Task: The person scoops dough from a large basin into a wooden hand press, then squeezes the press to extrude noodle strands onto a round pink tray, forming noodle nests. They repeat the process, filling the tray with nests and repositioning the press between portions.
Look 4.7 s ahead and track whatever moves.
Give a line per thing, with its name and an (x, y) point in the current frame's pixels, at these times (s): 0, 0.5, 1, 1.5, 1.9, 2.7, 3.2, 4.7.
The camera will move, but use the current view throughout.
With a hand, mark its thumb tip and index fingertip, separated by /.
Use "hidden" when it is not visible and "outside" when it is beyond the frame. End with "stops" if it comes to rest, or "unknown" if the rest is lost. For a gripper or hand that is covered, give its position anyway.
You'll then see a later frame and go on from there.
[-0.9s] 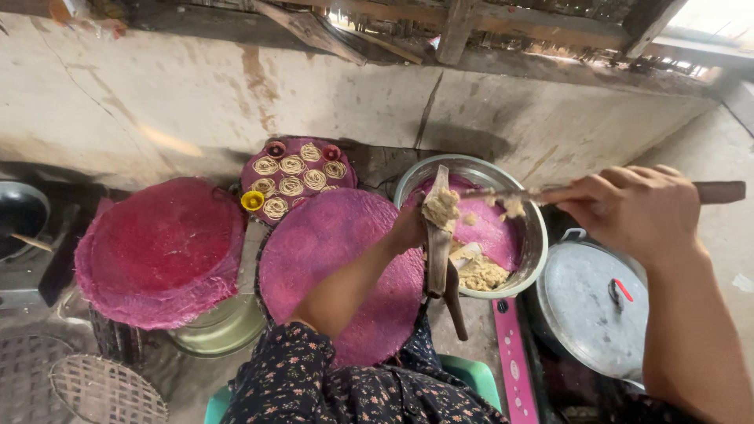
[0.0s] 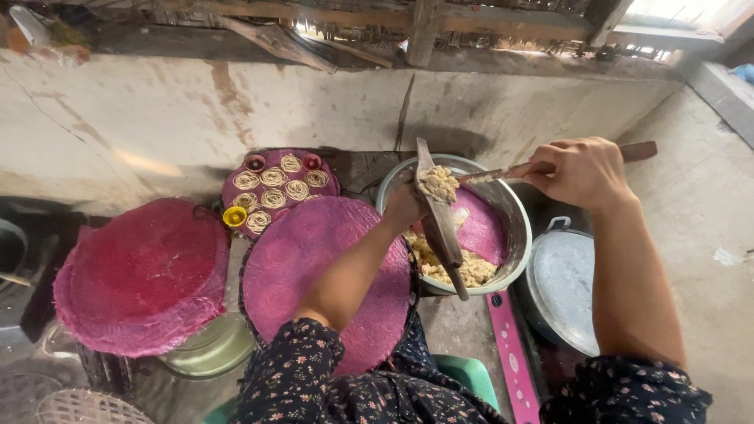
wooden press barrel with handles: (436, 212) (444, 226) (426, 206) (439, 214) (456, 233) (438, 225) (448, 237) (436, 222)
wooden press plunger with handles: (448, 259) (434, 275) (449, 266) (439, 263) (435, 265) (434, 272) (432, 268) (448, 288)
long wooden spatula: (548, 166) (514, 181) (501, 209) (532, 206) (525, 197) (547, 208) (516, 206) (494, 235)
left hand: (435, 199)/(431, 184) (431, 222)/(427, 211) (432, 206)/(432, 181) (431, 213)/(425, 202) (442, 228)/(436, 220) (427, 222)/(423, 213) (435, 231)/(431, 227) (438, 223)/(435, 209)
right hand: (531, 169)/(541, 163) (474, 200)/(475, 197) (492, 210)/(504, 199) (515, 209)/(529, 199) (482, 211)/(490, 206) (527, 213)/(536, 205) (476, 220)/(483, 215) (480, 231)/(490, 225)

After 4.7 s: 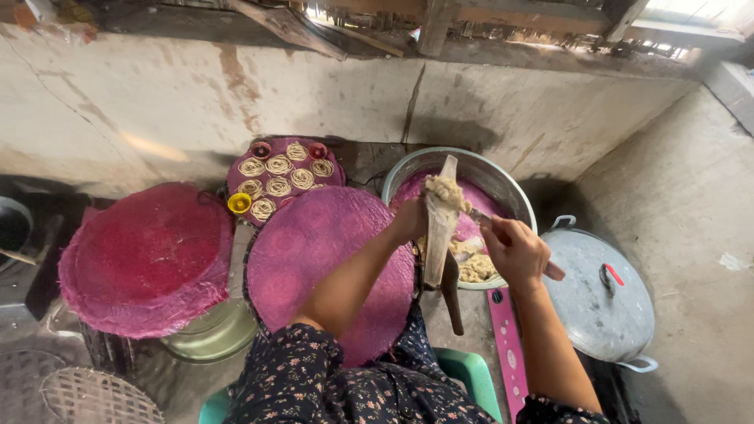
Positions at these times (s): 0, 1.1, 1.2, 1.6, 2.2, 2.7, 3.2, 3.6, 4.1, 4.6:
wooden press barrel with handles: (442, 217) (344, 277) (349, 277) (367, 280) (376, 318) (384, 311) (373, 311) (390, 313) (378, 339) (402, 344)
wooden press plunger with handles: (450, 283) (441, 267) (442, 257) (393, 269) (416, 289) (409, 295) (407, 306) (424, 314) (415, 341) (433, 342)
long wooden spatula: (501, 232) (465, 285) stops
left hand: (443, 218)/(441, 203) (362, 298)/(367, 256) (365, 296)/(370, 255) (374, 300)/(381, 263) (341, 267)/(367, 195) (294, 212)/(345, 193) (278, 212)/(342, 187) (290, 218)/(351, 197) (287, 245)/(344, 230) (394, 335)/(401, 326)
right hand: (487, 228)/(497, 222) (446, 303)/(453, 235) (425, 309)/(457, 235) (388, 338)/(402, 284) (474, 355)/(408, 343) (457, 337)/(430, 339) (470, 362)/(446, 353) (489, 376)/(471, 350) (475, 400)/(452, 375) (476, 405)/(455, 378)

